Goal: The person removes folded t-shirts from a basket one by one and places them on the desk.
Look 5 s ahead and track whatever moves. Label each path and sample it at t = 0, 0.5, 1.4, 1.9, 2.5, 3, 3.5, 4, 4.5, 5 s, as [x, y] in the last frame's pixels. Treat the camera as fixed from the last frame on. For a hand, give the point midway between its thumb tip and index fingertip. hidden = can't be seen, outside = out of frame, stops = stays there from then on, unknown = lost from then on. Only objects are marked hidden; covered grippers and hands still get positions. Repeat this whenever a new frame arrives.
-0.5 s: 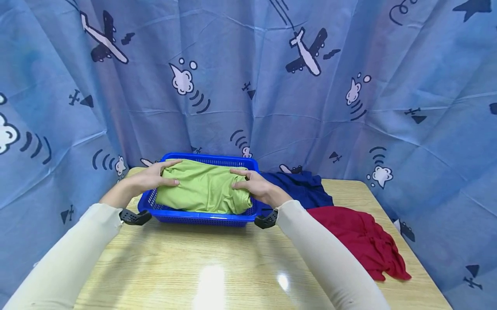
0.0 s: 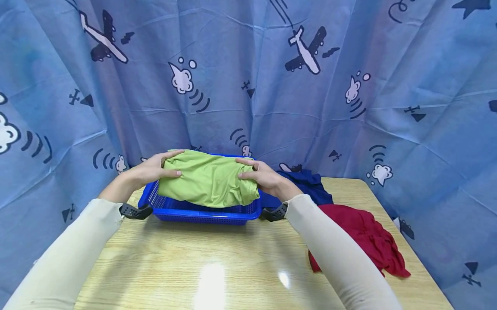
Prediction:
light green folded t-shirt: [208, 179] [218, 177] [249, 180] [267, 188] [287, 203] [304, 217] [314, 239] [307, 252] [287, 258] [283, 263]
left hand: [193, 162] [200, 159] [225, 161] [239, 169] [255, 184] [271, 198] [280, 220] [273, 243] [253, 245] [250, 251]
right hand: [245, 168] [255, 164] [285, 165] [303, 173] [324, 189] [339, 204] [349, 223] [338, 236] [323, 245] [321, 251]

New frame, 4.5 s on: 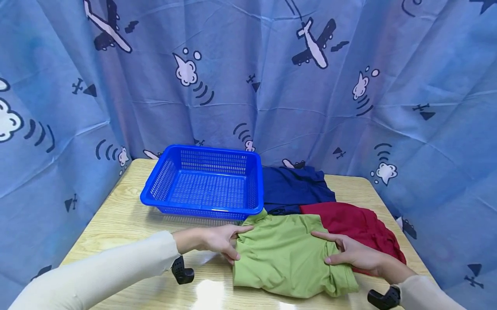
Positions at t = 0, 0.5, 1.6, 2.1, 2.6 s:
left hand: [255, 241] [251, 247] [253, 248] [242, 240] [231, 232]
right hand: [326, 244] [323, 249] [329, 248] [340, 236] [334, 228]

